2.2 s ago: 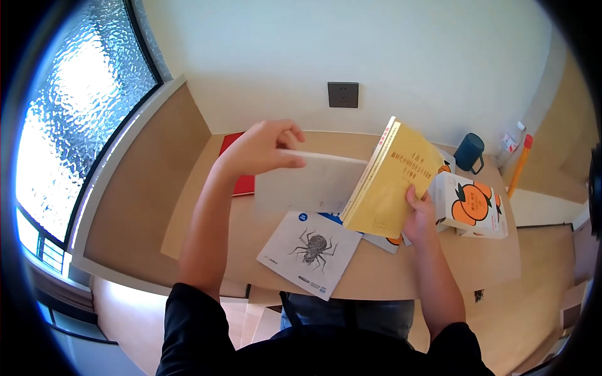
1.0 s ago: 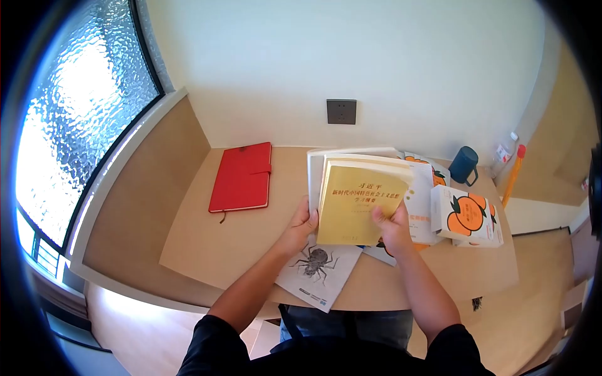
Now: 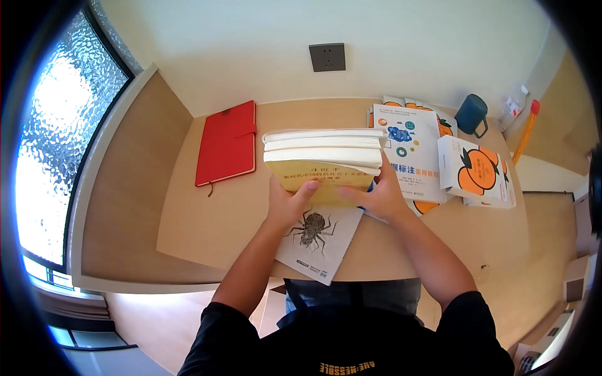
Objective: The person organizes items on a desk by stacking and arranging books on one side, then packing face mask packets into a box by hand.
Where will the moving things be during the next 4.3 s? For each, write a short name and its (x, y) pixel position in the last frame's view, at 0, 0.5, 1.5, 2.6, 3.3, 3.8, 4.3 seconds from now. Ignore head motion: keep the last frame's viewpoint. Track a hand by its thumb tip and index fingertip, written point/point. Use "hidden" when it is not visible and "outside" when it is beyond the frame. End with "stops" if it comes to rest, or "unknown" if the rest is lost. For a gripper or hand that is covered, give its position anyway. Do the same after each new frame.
bunch of books with yellow cover: (323, 175) (416, 121) (475, 124) (371, 187) (370, 199) (367, 199) (364, 200)
plain white book: (323, 137) (364, 118) (449, 92) (362, 144) (363, 165) stops
blue and white Python book with spider: (315, 233) (324, 211) (282, 187) stops
white textbook with blue cloud graphic: (410, 153) (410, 153) (419, 155) (364, 117) (366, 145) stops
left hand: (316, 177)/(309, 163) (350, 254)/(342, 220) (403, 163)/(382, 149) (356, 197)/(335, 148) (346, 206)/(320, 162) unknown
right hand: (340, 186)/(352, 155) (433, 133)/(433, 124) (495, 139)/(475, 122) (389, 190)/(401, 156) (383, 208)/(392, 161) unknown

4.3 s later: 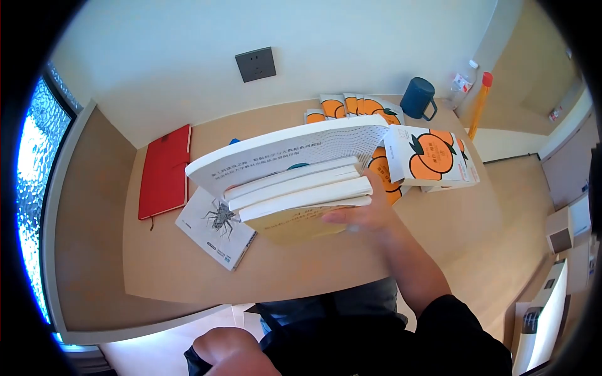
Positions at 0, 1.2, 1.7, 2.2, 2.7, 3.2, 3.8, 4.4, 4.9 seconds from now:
plain white book: (293, 179) (299, 170) (295, 172) (293, 186) (295, 181) (299, 178) (298, 178) (292, 164) (296, 160)
blue and white Python book with spider: (218, 222) (218, 222) (216, 211) (188, 187) (251, 133) (242, 120) (270, 132) (266, 113) (274, 114)
white textbook with blue cloud graphic: (287, 156) (289, 153) (290, 155) (290, 162) (290, 161) (289, 155) (290, 155) (280, 141) (287, 140)
right hand: (327, 220)/(326, 169) (326, 218)/(331, 176) (327, 217)/(329, 171) (328, 222)/(327, 174) (327, 220)/(328, 173) (328, 216)/(333, 171) (328, 216)/(339, 162) stops

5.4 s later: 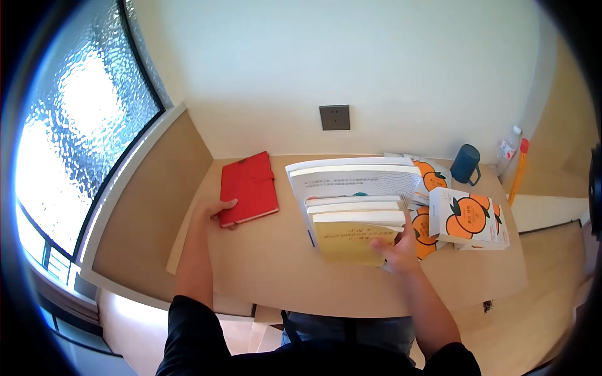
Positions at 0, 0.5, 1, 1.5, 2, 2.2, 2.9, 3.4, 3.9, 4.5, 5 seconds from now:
bunch of books with yellow cover: (357, 236) (354, 235) (345, 236) (347, 240) (362, 246) (361, 242) (362, 240) (353, 230) (258, 233) (230, 229) (204, 192)
plain white book: (354, 201) (352, 200) (347, 202) (350, 208) (358, 213) (355, 208) (358, 204) (341, 190) hidden hidden hidden
blue and white Python book with spider: (348, 163) (346, 159) (341, 164) (343, 171) (359, 177) (354, 171) (359, 166) (334, 143) hidden hidden hidden
white textbook with blue cloud graphic: (354, 183) (348, 180) (337, 184) (342, 192) (363, 200) (361, 194) (365, 188) (363, 161) (258, 190) (260, 206) (234, 180)
red notebook: (248, 189) (273, 179) (296, 142) (330, 153) (353, 166) (350, 160) (354, 157) (328, 136) (261, 282) (264, 245) (234, 200)
left hand: (236, 203)/(227, 210) (260, 179)/(256, 184) (285, 159)/(286, 150) (288, 192)/(294, 176) (297, 205)/(319, 203) (294, 214)/(310, 194) (340, 251)/(315, 201) (318, 246)/(292, 196) (226, 230)/(239, 230) (224, 269)/(201, 249) (226, 231)/(201, 226)
right hand: (374, 241)/(387, 206) (370, 241)/(386, 210) (371, 241)/(385, 208) (370, 244)/(390, 207) (368, 244)/(397, 207) (373, 243)/(402, 203) (365, 251)/(386, 208) (354, 248)/(371, 212) (268, 242)/(277, 241) (256, 273)/(266, 241) (226, 227)/(230, 205)

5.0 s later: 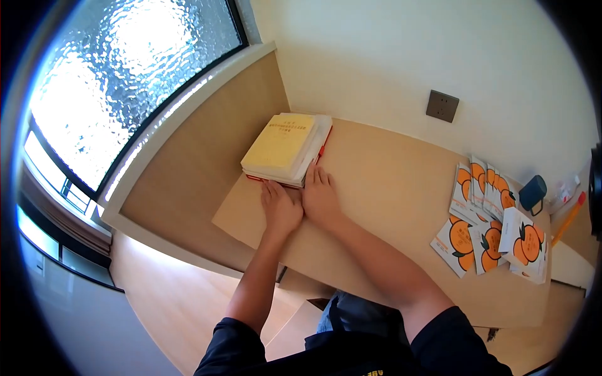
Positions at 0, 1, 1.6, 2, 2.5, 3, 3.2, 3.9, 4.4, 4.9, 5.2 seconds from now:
bunch of books with yellow cover: (279, 143) (285, 126) stops
white textbook with blue cloud graphic: (316, 138) (319, 125) (319, 125) (319, 125) (319, 125) (319, 125) (319, 125) (319, 125) (318, 121) stops
red notebook: (315, 161) (315, 148) (315, 148) (315, 148) (315, 148) (315, 148) (315, 148) (315, 148) (315, 146) stops
left hand: (299, 192)/(269, 180) (330, 198)/(309, 179) (437, 204)/(435, 189) (433, 208)/(434, 196) (437, 216)/(443, 202) (437, 216)/(440, 206) (437, 216)/(440, 207) (254, 153)/(244, 155) (249, 149)/(249, 150) (263, 141)/(271, 144) (278, 131)/(281, 133)
right hand: (302, 189)/(313, 165) (354, 279)/(348, 259) (466, 224)/(470, 214) (458, 231)/(464, 217) (474, 223)/(486, 209) (475, 223)/(484, 210) (474, 223)/(483, 210) (467, 233)/(473, 217) (449, 240)/(452, 222) stops

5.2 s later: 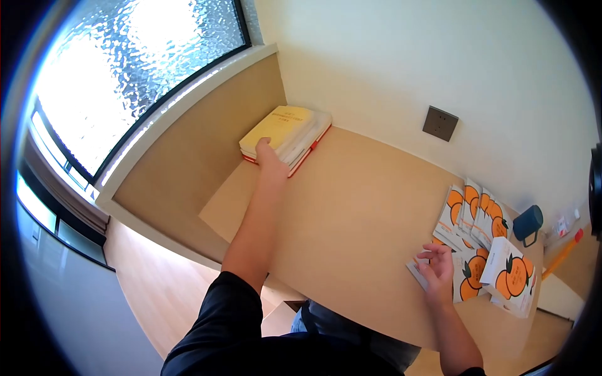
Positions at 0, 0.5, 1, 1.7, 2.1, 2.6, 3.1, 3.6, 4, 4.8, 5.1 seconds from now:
bunch of books with yellow cover: (277, 130) (283, 135) (305, 144) (317, 223) (322, 255) (311, 272) (320, 189) (304, 129) (293, 108) (288, 111) (291, 112)
plain white book: hidden hidden hidden hidden hidden hidden (304, 166) (288, 110) (275, 88) (268, 90) hidden
blue and white Python book with spider: hidden hidden hidden hidden hidden hidden (288, 135) (272, 93) (261, 76) (255, 76) hidden
white textbook with blue cloud graphic: (316, 126) (318, 129) (336, 146) (298, 174) (298, 202) (293, 212) (302, 144) (284, 93) (273, 75) stops
red notebook: (309, 150) (313, 161) (318, 186) (330, 272) (301, 314) (279, 232) (263, 142) (255, 101) (248, 86) (241, 88) (251, 75)
left hand: (268, 135)/(273, 136) (242, 151)/(245, 157) (279, 164)/(273, 164) (294, 272)/(289, 257) (304, 288)/(309, 290) (292, 297)/(290, 279) (305, 227)/(270, 202) (299, 159)/(272, 146) (290, 128)/(265, 120) (288, 134)/(252, 127) (290, 159)/(266, 145)
right hand: (422, 266)/(429, 248) (424, 259)/(429, 244) (363, 182)/(376, 174) (357, 253)/(359, 236) (352, 270)/(364, 242) (337, 305)/(355, 271) (321, 202)/(333, 162) (310, 194)/(331, 168) (327, 221)/(344, 196) (324, 233)/(335, 210) (323, 264)/(331, 238)

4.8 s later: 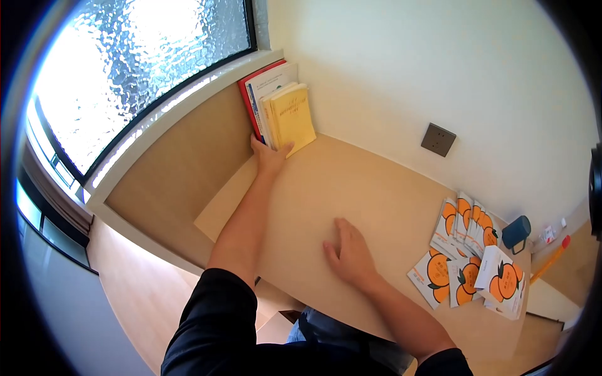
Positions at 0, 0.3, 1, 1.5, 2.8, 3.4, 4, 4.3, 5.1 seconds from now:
red notebook: (246, 92) (258, 80) stops
white mask box with orange print: (500, 277) (500, 277) (500, 279) (494, 266) (423, 214) (418, 214) (436, 222) (431, 225) (427, 229)
left hand: (290, 143)/(252, 134) (290, 169)/(266, 153) (434, 272)/(435, 259) (427, 277)/(433, 265) (420, 226)/(412, 197) (409, 208)/(400, 186) (444, 193)/(450, 181) (433, 200)/(443, 195) (427, 233)/(432, 209)
right hand: (329, 244)/(339, 221) (329, 275)/(336, 249) (489, 318)/(516, 273) (490, 295)/(503, 246) (471, 205)/(462, 204) (469, 217)/(464, 209) (481, 202)/(475, 226) (472, 202)/(461, 216) (481, 224)/(491, 234)

